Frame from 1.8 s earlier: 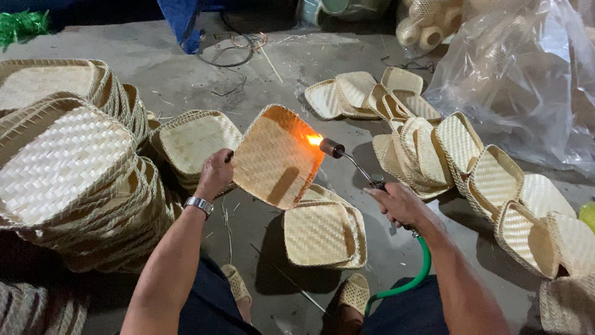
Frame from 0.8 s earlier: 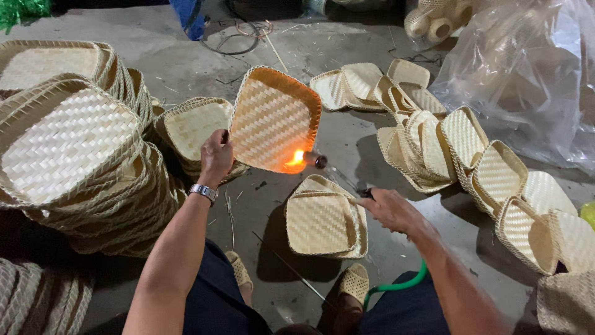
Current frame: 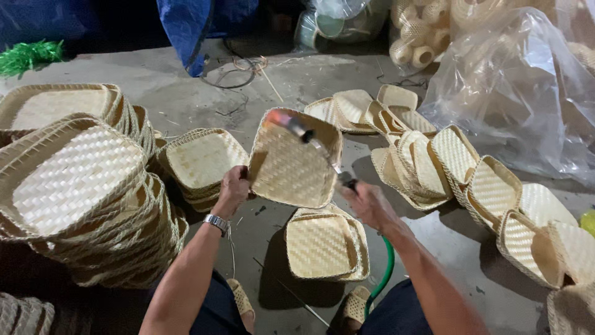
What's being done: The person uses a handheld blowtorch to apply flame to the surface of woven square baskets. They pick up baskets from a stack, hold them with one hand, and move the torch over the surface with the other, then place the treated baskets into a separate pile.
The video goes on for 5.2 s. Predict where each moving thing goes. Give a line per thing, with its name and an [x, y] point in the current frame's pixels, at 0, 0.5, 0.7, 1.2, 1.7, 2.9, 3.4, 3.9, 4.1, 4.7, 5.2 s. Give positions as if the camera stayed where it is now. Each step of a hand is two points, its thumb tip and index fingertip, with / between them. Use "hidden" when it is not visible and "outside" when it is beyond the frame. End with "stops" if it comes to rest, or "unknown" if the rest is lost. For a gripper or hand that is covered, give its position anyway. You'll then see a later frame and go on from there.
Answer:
blowtorch with green hose: [329, 159] [390, 137] [398, 137] [365, 150] [336, 177] [352, 177] [330, 200] [328, 203] [377, 172] [404, 160] [378, 151]
square woven bamboo basket: [296, 159] [322, 154] [334, 175] [317, 221] [291, 177] [275, 153] [264, 138] [264, 143] [218, 146] [284, 197] [315, 197]
left hand: [250, 178]/[252, 176] [288, 195]/[286, 193] [275, 186]/[270, 184] [270, 186]/[279, 184] [253, 172]/[253, 176] [240, 162]/[238, 161] [231, 156]/[230, 154] [228, 154]/[229, 162] [165, 151]/[168, 157] [241, 150]/[245, 132] [265, 184]/[272, 180]
right hand: [343, 188]/[352, 203] [374, 174]/[380, 183] [385, 178]/[391, 184] [371, 192]/[375, 194] [351, 202]/[364, 217] [362, 198]/[378, 215] [349, 220]/[365, 232] [348, 224]/[363, 235] [401, 207]/[403, 221] [407, 188]/[411, 207] [373, 180]/[381, 197]

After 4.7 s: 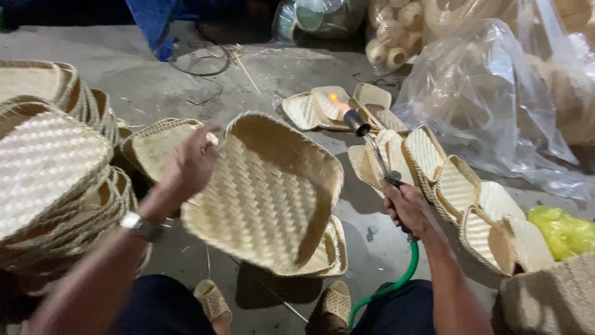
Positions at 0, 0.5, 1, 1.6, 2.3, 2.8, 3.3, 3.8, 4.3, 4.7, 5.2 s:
blowtorch with green hose: [381, 158] [357, 149] [360, 140] [340, 151] [305, 177] [300, 181] [322, 169] [322, 174] [304, 179] [296, 177] [279, 191]
square woven bamboo basket: [263, 194] [294, 193] [307, 195] [257, 181] [237, 167] [234, 164] [222, 156] [205, 138] [221, 152] [234, 162] [226, 156]
left hand: [218, 144]/[222, 125] [241, 180]/[248, 175] [287, 201]/[277, 176] [230, 159]/[232, 153] [192, 149]/[200, 148] [183, 150]/[190, 148] [154, 151]/[160, 150] [133, 153]/[147, 145] [161, 149]/[169, 146] [192, 153]/[201, 151] [181, 146]/[191, 141]
right hand: [383, 185]/[386, 204] [351, 177]/[358, 194] [346, 177]/[352, 186] [351, 183]/[354, 195] [326, 202]/[329, 212] [321, 205]/[327, 208] [336, 195]/[350, 209] [337, 202]/[352, 209] [324, 205]/[338, 213] [315, 203]/[328, 207] [301, 212]/[310, 212]

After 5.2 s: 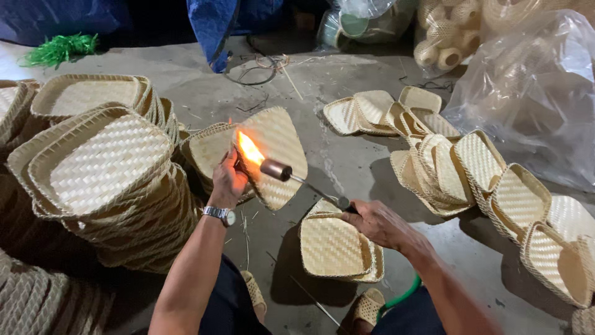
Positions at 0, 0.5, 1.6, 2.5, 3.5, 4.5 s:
blowtorch with green hose: [320, 192] [325, 201] [362, 167] [390, 168] [396, 164] [367, 177]
square woven bamboo basket: [271, 157] [241, 138] [262, 149] [222, 153] stops
square woven bamboo basket: [336, 245] [336, 245] [336, 245] [338, 251] [306, 165] [278, 111]
left hand: [231, 148]/[239, 143] [192, 147]/[196, 137] [252, 143]/[254, 141] [322, 258]/[317, 249] [272, 179]/[270, 179] [256, 156]/[250, 151]
right hand: [341, 214]/[350, 215] [346, 223]/[358, 223] [378, 197]/[385, 208] [403, 201]/[412, 214] [403, 193]/[411, 196] [377, 203]/[391, 207]

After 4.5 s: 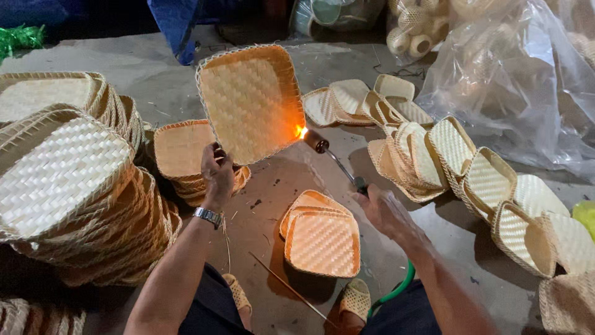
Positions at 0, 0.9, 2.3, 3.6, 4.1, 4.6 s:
blowtorch with green hose: [344, 169] [358, 166] [341, 161] [408, 126] [381, 135] [357, 173]
square woven bamboo basket: [251, 104] [279, 133] [288, 163] [328, 163] [314, 190] [261, 179]
left hand: [230, 151]/[224, 147] [235, 162]/[230, 154] [241, 171]/[241, 158] [283, 186]/[278, 183] [259, 171]/[264, 169] [224, 160]/[227, 152]
right hand: [354, 196]/[368, 198] [364, 186]/[379, 200] [347, 183]/[360, 197] [383, 167]/[389, 172] [374, 176]/[380, 182] [371, 201]/[386, 214]

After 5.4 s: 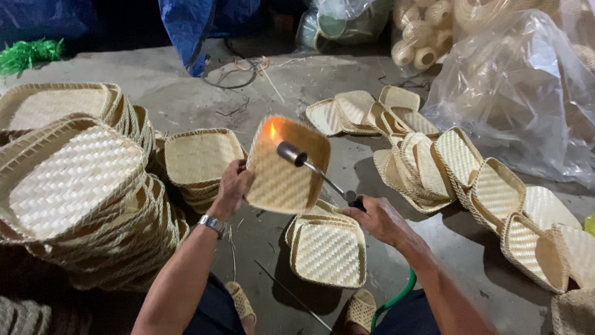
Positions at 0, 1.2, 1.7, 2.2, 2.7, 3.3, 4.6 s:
blowtorch with green hose: [330, 181] [319, 191] [333, 177] [344, 176] [354, 167] [348, 172] [369, 171]
square woven bamboo basket: [286, 166] [259, 122] [266, 130] [259, 130] [273, 144] [284, 153] [250, 175]
left hand: [251, 169]/[251, 164] [226, 153]/[223, 144] [231, 156]/[227, 145] [224, 155]/[222, 145] [234, 162]/[233, 153] [243, 163]/[240, 161] [237, 160]/[230, 147]
right hand: [343, 211]/[354, 215] [336, 219]/[348, 220] [343, 205]/[359, 209] [352, 203]/[368, 206] [357, 195]/[372, 206] [358, 203]/[368, 212] [376, 200]/[391, 216]

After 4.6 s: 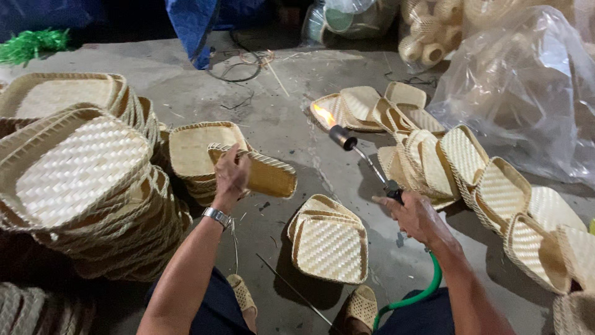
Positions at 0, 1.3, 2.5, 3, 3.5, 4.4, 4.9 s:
blowtorch with green hose: [376, 169] [335, 197] [333, 183] [327, 196] [340, 166] [319, 202] [325, 193]
square woven bamboo basket: [256, 172] [250, 166] [275, 178] [269, 161] [273, 162] [244, 134] [250, 137]
left hand: [243, 157]/[237, 144] [242, 153]/[240, 142] [253, 160]/[257, 160] [240, 151]/[241, 149] [235, 153]/[238, 151] [205, 145]/[205, 137] [206, 148]/[207, 139]
right hand: [383, 199]/[398, 216] [350, 226]/[365, 231] [348, 208]/[353, 216] [341, 218]/[354, 220] [352, 192]/[362, 204] [340, 226]/[351, 227] [342, 220]/[353, 220]

